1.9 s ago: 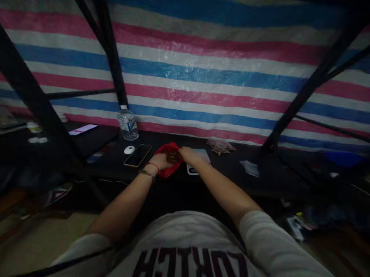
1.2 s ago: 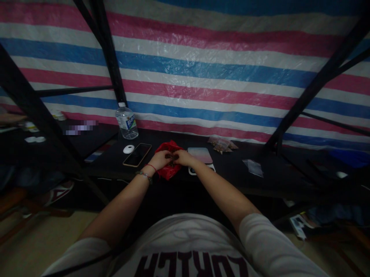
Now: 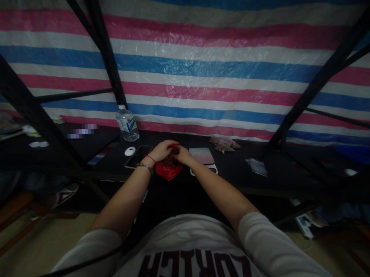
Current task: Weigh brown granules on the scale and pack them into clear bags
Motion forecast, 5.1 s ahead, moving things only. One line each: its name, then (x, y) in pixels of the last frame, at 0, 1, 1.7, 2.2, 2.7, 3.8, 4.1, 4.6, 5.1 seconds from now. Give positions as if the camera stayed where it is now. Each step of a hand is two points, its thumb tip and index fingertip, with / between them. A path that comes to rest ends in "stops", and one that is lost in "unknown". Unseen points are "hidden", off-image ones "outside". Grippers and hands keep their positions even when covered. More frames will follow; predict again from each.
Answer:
small cup: (175, 151) (191, 149) (210, 150) (206, 154) stops
left hand: (171, 149)/(179, 144) (171, 159)/(172, 157) (179, 162)/(175, 156) (168, 161)/(171, 160) (171, 167)/(173, 162) (175, 166)/(176, 164) stops
right hand: (172, 157)/(172, 150) (189, 153)/(191, 148) (207, 153)/(210, 149) (212, 156)/(216, 149) unknown

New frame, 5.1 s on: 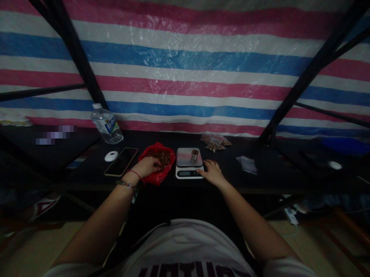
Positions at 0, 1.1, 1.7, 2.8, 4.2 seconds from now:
left hand: (160, 169)/(162, 167) (164, 159)/(166, 158) (162, 159)/(164, 159) (175, 153)/(178, 151) (166, 157)/(165, 157)
right hand: (198, 170)/(202, 161) (202, 169)/(203, 161) (208, 162)/(208, 158) stops

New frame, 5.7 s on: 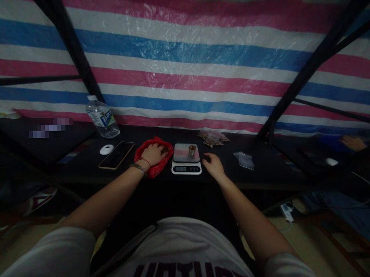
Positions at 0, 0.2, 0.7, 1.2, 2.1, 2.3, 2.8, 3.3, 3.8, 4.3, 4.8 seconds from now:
left hand: (168, 153)/(165, 149) (168, 151)/(164, 149) (165, 146)/(162, 148) (165, 146)/(162, 146) (185, 140)/(186, 143) (187, 140)/(187, 144) (187, 138)/(188, 142) (186, 137)/(189, 139) (176, 131)/(182, 136) (177, 137)/(181, 138) unknown
right hand: (204, 160)/(204, 155) (204, 160)/(204, 155) (204, 160)/(204, 156) (204, 160)/(203, 156) (205, 160)/(203, 157) (205, 160)/(203, 156) (204, 160)/(203, 157) (205, 160)/(203, 157) (195, 136)/(193, 133) (190, 137)/(187, 137) (197, 136)/(193, 135)

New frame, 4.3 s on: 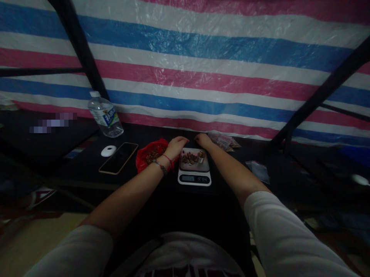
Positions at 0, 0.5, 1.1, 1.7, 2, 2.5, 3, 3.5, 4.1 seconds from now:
right hand: (197, 141)/(194, 140) (206, 140)/(202, 139) (190, 154)/(188, 153) (188, 152)/(184, 152) (170, 152)/(168, 153) (195, 143)/(190, 143) (223, 164)/(219, 163) stops

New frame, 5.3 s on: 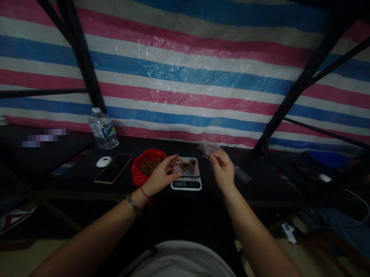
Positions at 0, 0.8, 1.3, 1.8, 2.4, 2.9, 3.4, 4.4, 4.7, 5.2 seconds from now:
small cup: (192, 165) (192, 165) (192, 165) (192, 165) (193, 163) (195, 163) (188, 167) (184, 167) (188, 166) (211, 165)
small clear plastic bag: (210, 153) (176, 178) (178, 170) (178, 178) (174, 165) (171, 172) (175, 171) (177, 171) (176, 170) (169, 167)
left hand: (180, 172)/(178, 157) (178, 187)/(180, 171) (173, 175)/(171, 159) (178, 193)/(180, 167) (178, 173)/(176, 156) (176, 178)/(173, 166) (179, 179)/(178, 164) (181, 179)/(177, 166) (179, 176)/(176, 165) (173, 170)/(170, 161)
right hand: (214, 157)/(211, 156) (178, 182)/(173, 182) (185, 177)/(180, 168) (179, 184)/(177, 173) (192, 159)/(198, 147) (192, 167)/(195, 163) (183, 174)/(187, 165) (185, 172)/(181, 159) (186, 175)/(182, 159) (208, 170)/(211, 163)

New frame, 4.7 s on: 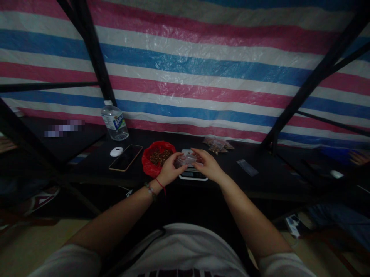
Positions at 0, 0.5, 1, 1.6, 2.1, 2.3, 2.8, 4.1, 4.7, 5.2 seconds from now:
small cup: (195, 157) (217, 158) hidden hidden hidden hidden hidden hidden hidden hidden
small clear plastic bag: (184, 160) (176, 158) (178, 160) (178, 159) (162, 151) (162, 151) (182, 153) (180, 149) (184, 154) (182, 152)
left hand: (187, 165)/(184, 155) (181, 161)/(177, 153) (182, 164)/(180, 155) (182, 162)/(181, 154) (166, 151)/(166, 148) (167, 151)/(166, 150) (185, 157)/(183, 148) (184, 151)/(182, 146) (188, 160)/(186, 152) (185, 156)/(181, 145)
right hand: (194, 165)/(190, 150) (214, 162)/(217, 155) (192, 163)/(186, 152) (191, 157)/(186, 157) (190, 156)/(188, 155) (191, 156)/(188, 156) (192, 152)/(188, 151) (190, 147)/(184, 146) (193, 158)/(191, 158) (187, 156)/(184, 154)

